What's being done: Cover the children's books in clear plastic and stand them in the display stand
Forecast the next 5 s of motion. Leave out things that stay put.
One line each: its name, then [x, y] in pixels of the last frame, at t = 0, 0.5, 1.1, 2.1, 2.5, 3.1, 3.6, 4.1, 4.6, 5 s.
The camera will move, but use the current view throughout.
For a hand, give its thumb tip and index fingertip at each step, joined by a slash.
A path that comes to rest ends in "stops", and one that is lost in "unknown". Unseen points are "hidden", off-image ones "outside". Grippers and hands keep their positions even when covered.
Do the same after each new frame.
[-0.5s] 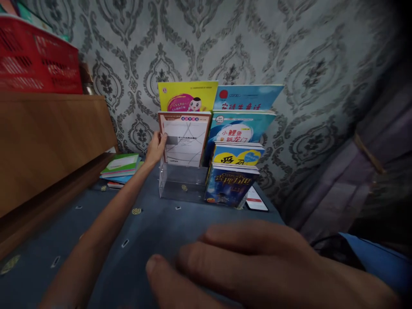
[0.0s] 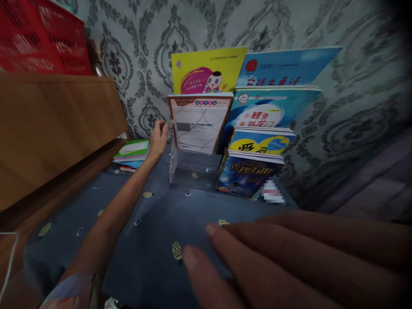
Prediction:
green picture books: [133, 149] [132, 149] [133, 152] [170, 236] [166, 235] [195, 242] [192, 244] [196, 243] [188, 235] [190, 233]
left hand: [165, 123]/[166, 125] [146, 153]/[139, 148] [138, 162]/[140, 159] [172, 214]/[175, 205] [168, 211]/[167, 197] [172, 206]/[180, 200] [166, 207]/[174, 194] [176, 205]/[181, 199] [173, 192]/[172, 193] [182, 202]/[185, 199]

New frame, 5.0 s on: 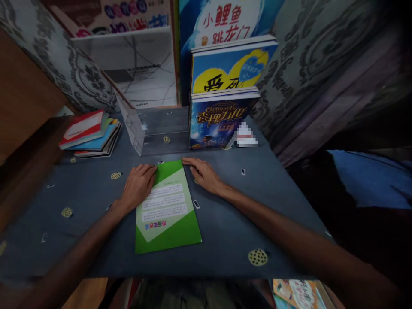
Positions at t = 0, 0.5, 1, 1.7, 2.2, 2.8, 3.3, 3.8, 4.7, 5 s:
green picture books: [165, 203] [166, 204] [167, 204] [162, 203] [149, 198] [151, 199] [149, 198] [148, 202] [147, 189] [147, 188]
left hand: [154, 174]/[159, 169] [175, 168]/[184, 163] [180, 177]/[191, 172] [185, 221]/[190, 222] [176, 202]/[172, 197] [175, 196]/[172, 202] [176, 198]/[173, 201] [148, 205]/[152, 191] [158, 231]/[160, 202] [155, 226]/[162, 210]
right hand: [192, 167]/[179, 159] [193, 167]/[183, 152] [192, 169]/[180, 156] [185, 174]/[176, 165] [190, 168]/[182, 162] [196, 161]/[188, 157] [193, 167]/[184, 167] [185, 184]/[185, 188] [171, 171]/[166, 166] [171, 173]/[166, 166]

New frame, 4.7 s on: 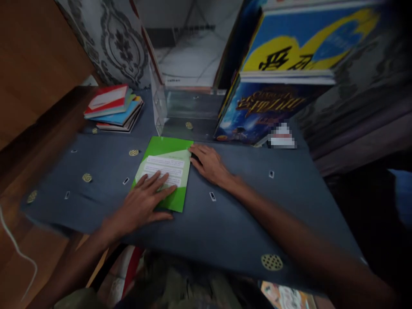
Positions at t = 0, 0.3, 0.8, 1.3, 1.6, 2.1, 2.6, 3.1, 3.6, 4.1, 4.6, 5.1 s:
left hand: [169, 214]/[176, 188] [169, 209]/[176, 196] [166, 205]/[176, 198] [169, 207]/[176, 198] [169, 208]/[175, 199] [179, 179]/[187, 171] [192, 156]/[196, 147] [154, 148]/[158, 141] [137, 186]/[145, 179] [160, 219]/[172, 213] [180, 222]/[190, 217] [179, 225]/[189, 221]
right hand: [190, 159]/[185, 153] [190, 161]/[186, 153] [188, 180]/[181, 178] [185, 195]/[178, 197] [178, 218]/[174, 219] [177, 217]/[177, 222] [178, 217]/[180, 224] [179, 215]/[177, 220] [178, 212]/[176, 218] [179, 204]/[179, 214] [184, 166]/[177, 161] [183, 198]/[170, 190]

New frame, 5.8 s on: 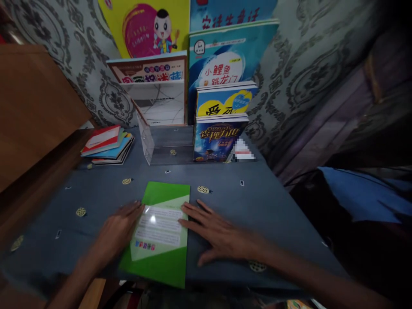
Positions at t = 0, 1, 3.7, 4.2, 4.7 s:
green picture books: [160, 229] [151, 229] [169, 168] stops
left hand: [134, 218]/[146, 207] [127, 227]/[139, 208] [168, 174]/[166, 165] [167, 173]/[166, 165] [167, 169]/[166, 163]
right hand: [197, 263]/[178, 221] [189, 230]/[184, 218] [189, 183]/[198, 179] [187, 185]/[194, 177] [186, 185]/[193, 174]

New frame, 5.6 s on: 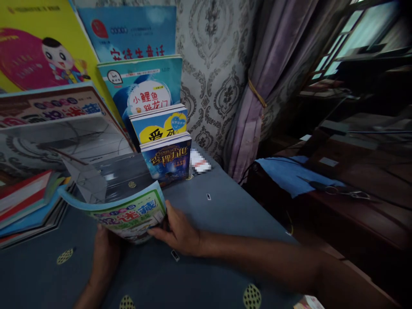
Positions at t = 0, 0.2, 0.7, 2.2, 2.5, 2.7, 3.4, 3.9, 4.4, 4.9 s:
green picture books: [124, 215] [128, 210] [138, 204] [129, 204] [127, 204] [126, 203] [128, 208] [128, 208] [128, 207] [131, 206]
right hand: [146, 232]/[154, 215] [147, 229]/[155, 213] [151, 219]/[152, 210] [155, 220]/[149, 217] [155, 220]/[149, 216] [156, 219]/[149, 215] [156, 215]/[152, 213] [156, 217]/[152, 215] [156, 217]/[152, 214] [159, 215]/[155, 209]

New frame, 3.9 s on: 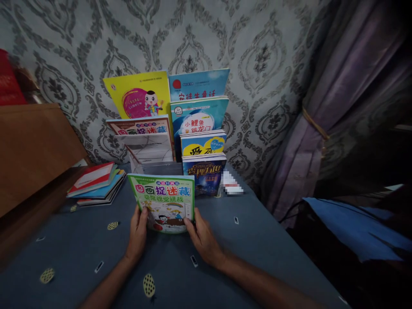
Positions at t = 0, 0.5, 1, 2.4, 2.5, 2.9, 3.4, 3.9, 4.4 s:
green picture books: [164, 203] [165, 203] [166, 203] [158, 190] [155, 189] [154, 184] [150, 174] [145, 150] [140, 114]
left hand: [145, 205]/[147, 200] [146, 207]/[148, 200] [154, 212]/[148, 199] [147, 208]/[142, 199] [145, 207]/[142, 199] [143, 201]/[140, 193] [138, 190]/[135, 183] [133, 171]/[128, 160] [127, 143]/[120, 131]
right hand: [186, 218]/[182, 215] [185, 217]/[182, 215] [187, 218]/[184, 212] [180, 201]/[177, 202] [178, 198]/[174, 200] [175, 193]/[174, 198] [172, 182]/[172, 187] [169, 162]/[172, 166] [167, 130]/[169, 134]

